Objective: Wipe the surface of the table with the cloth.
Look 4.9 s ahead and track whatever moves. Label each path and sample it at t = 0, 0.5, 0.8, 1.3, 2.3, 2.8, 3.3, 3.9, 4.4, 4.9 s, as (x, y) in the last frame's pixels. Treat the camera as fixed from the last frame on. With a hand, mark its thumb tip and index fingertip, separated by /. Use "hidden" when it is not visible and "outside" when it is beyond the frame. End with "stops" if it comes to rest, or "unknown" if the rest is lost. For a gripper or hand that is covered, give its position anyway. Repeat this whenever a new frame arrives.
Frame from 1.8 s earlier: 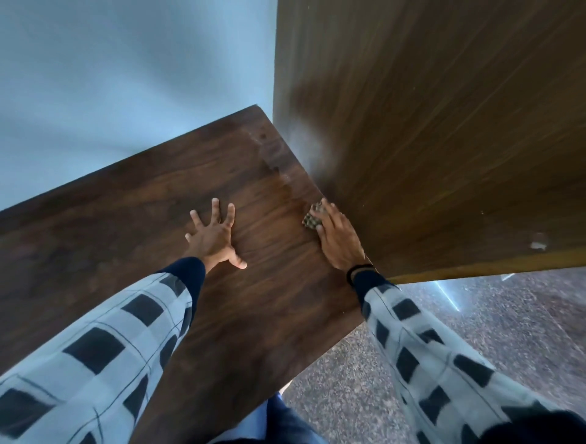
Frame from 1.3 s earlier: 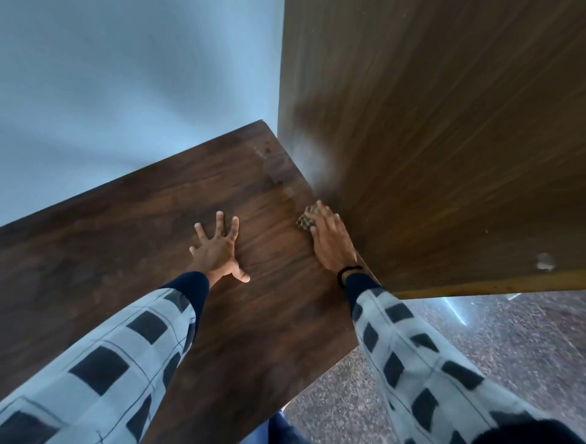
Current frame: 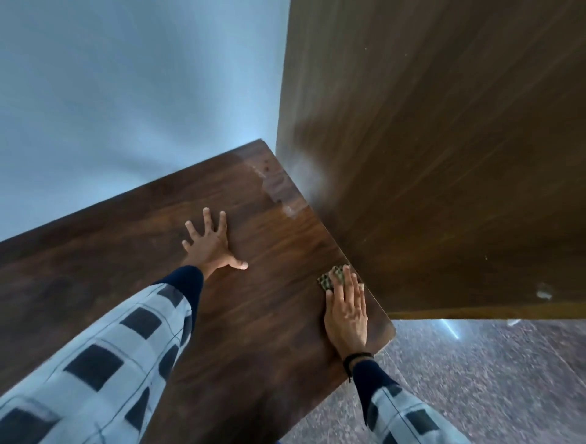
small checkered cloth: (333, 277) (283, 207) (271, 224) (258, 209) (224, 167) (226, 163) (261, 175) (265, 163) (329, 253) (341, 280)
right hand: (331, 294)/(335, 274) (289, 214)/(285, 198) (280, 229)/(268, 216) (267, 216)/(257, 204) (234, 172)/(224, 159) (234, 171)/(225, 157) (268, 185)/(265, 169) (271, 172)/(268, 155) (328, 263)/(327, 249) unknown

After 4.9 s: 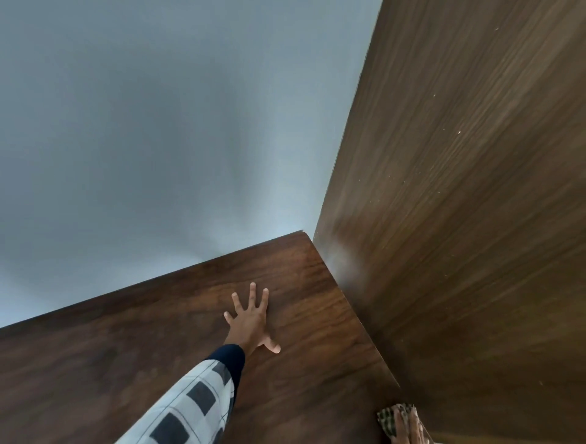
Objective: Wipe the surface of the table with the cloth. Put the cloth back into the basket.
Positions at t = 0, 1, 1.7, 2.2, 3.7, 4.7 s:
small checkered cloth: (379, 384) outside outside outside outside outside
left hand: (278, 355)/(265, 291) outside/(278, 400) outside outside outside outside

